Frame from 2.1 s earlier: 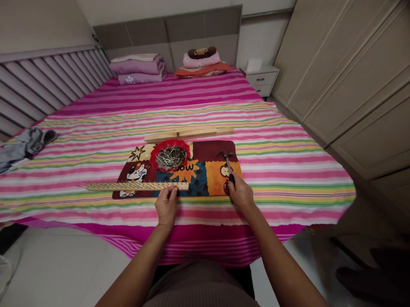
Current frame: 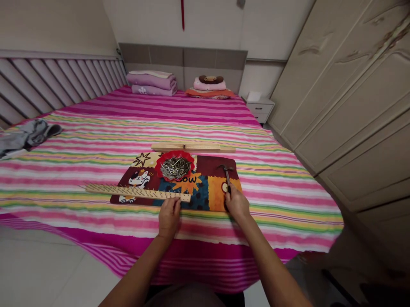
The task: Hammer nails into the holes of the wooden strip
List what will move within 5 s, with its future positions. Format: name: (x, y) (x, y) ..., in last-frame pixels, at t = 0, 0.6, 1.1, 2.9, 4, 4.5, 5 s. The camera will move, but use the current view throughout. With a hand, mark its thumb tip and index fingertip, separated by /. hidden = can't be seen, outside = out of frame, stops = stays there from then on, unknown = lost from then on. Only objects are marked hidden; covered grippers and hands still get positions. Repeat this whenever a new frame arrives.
left hand: (179, 200)/(180, 200) (163, 180)/(163, 179) (170, 170)/(168, 171) (165, 290)/(171, 278) (161, 165)/(161, 164) (166, 171)/(159, 171) unknown

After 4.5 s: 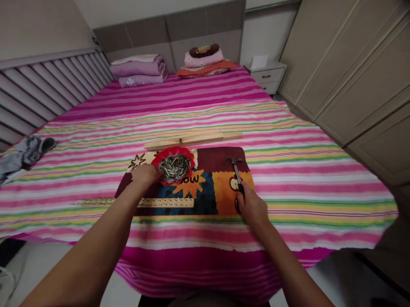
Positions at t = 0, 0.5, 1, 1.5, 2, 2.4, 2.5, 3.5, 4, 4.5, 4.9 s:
claw hammer with black handle: (239, 181) (239, 182) (239, 182) (239, 182) (239, 182) (240, 183) (240, 182) (240, 183) (217, 229) (205, 241) (203, 240)
wooden strip studded with nails: (141, 203) (141, 203) (141, 203) (141, 203) (141, 203) (141, 203) (141, 203) (141, 203) (141, 203) (130, 205) (129, 206)
small metal nail: hidden hidden (154, 173) (164, 200) (180, 204) stops
right hand: (239, 192)/(240, 180) (240, 191)/(240, 180) (239, 192)/(240, 180) (240, 192)/(241, 180) (240, 192)/(240, 180) (240, 192)/(240, 180) (240, 192)/(240, 180) (240, 192)/(240, 180) (221, 249)/(217, 225) (209, 262)/(203, 236) (207, 265)/(201, 236)

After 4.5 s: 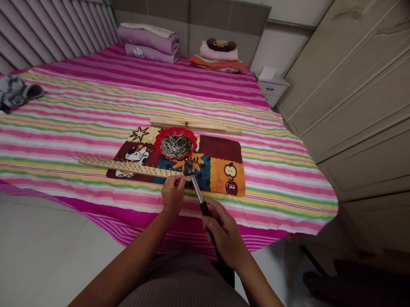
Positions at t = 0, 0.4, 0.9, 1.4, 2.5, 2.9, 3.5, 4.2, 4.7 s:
claw hammer with black handle: (202, 203) (202, 201) (232, 169) (243, 170) stops
wooden strip studded with nails: (133, 168) (133, 167) (133, 166) (140, 167) (152, 165) stops
left hand: (183, 177)/(183, 178) (184, 178)/(183, 180) (183, 178)/(183, 178) (181, 181)/(180, 180) (166, 148)/(167, 147) (164, 147)/(163, 148) (162, 148)/(163, 150) (171, 145)/(167, 143) (167, 154)/(166, 150)
right hand: (205, 216)/(200, 200) (203, 217)/(199, 199) (230, 181)/(232, 169) (241, 177)/(243, 170) stops

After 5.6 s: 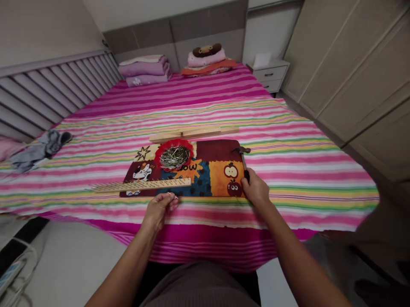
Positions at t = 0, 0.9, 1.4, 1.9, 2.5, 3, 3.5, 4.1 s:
claw hammer with black handle: (245, 170) (245, 171) (245, 169) (246, 170) (246, 170) (246, 170) (243, 172) (183, 212)
wooden strip studded with nails: (142, 185) (134, 187) (130, 188) (131, 188) (129, 188) (127, 187) (121, 190) (115, 191)
small metal nail: (176, 197) (170, 195) (167, 195) (168, 189) (171, 189) (171, 188) stops
left hand: (176, 193)/(172, 194) (187, 193)/(189, 193) (168, 193)/(167, 194) (168, 190)/(168, 190) (171, 189)/(171, 190) (171, 190)/(172, 193) (174, 189)/(177, 189) (175, 190)/(178, 193)
right hand: (244, 177)/(245, 169) (243, 177)/(245, 170) (244, 177)/(245, 170) (243, 177)/(245, 170) (244, 177)/(245, 170) (244, 177)/(246, 170) (239, 180)/(243, 172) (190, 223)/(185, 209)

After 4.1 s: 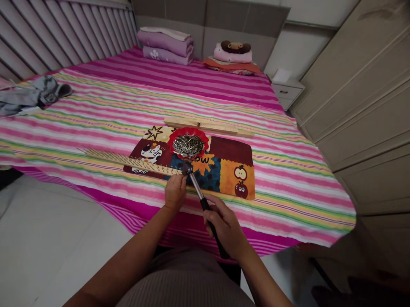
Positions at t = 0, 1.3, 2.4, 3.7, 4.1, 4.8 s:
claw hammer with black handle: (202, 200) (261, 180) stops
wooden strip studded with nails: (135, 163) (135, 161) (138, 164) (167, 171) (164, 172) (140, 176)
left hand: (184, 177)/(186, 181) (183, 181)/(184, 175) (151, 179)/(150, 176) (164, 173)/(166, 173) (155, 173)/(158, 172) (134, 177)/(137, 178)
right hand: (207, 211)/(201, 197) (261, 187)/(261, 180) (187, 181)/(184, 173) (225, 183)/(223, 177) (228, 171)/(225, 165) (202, 150)/(201, 150)

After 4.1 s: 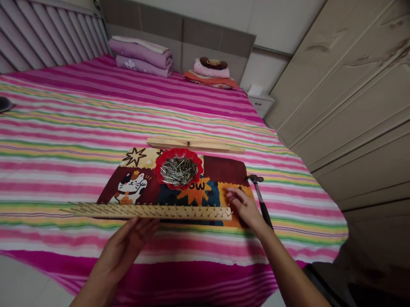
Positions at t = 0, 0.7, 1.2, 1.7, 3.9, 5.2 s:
wooden strip studded with nails: (152, 211) (118, 223) (143, 198) (185, 207) (226, 163) (207, 150)
wooden strip with empty holes: (190, 143) (190, 143) (190, 143) (190, 143) (142, 137) (147, 139)
left hand: (140, 217)/(144, 214) (108, 228)/(113, 227) (146, 203)/(150, 201) (188, 210)/(191, 207) (150, 142)/(142, 143) (152, 145)/(143, 141)
right hand: (229, 198)/(223, 190) (196, 174)/(195, 175) (231, 194)/(229, 182) (210, 219)/(203, 203) (233, 168)/(230, 165) (217, 156)/(215, 154)

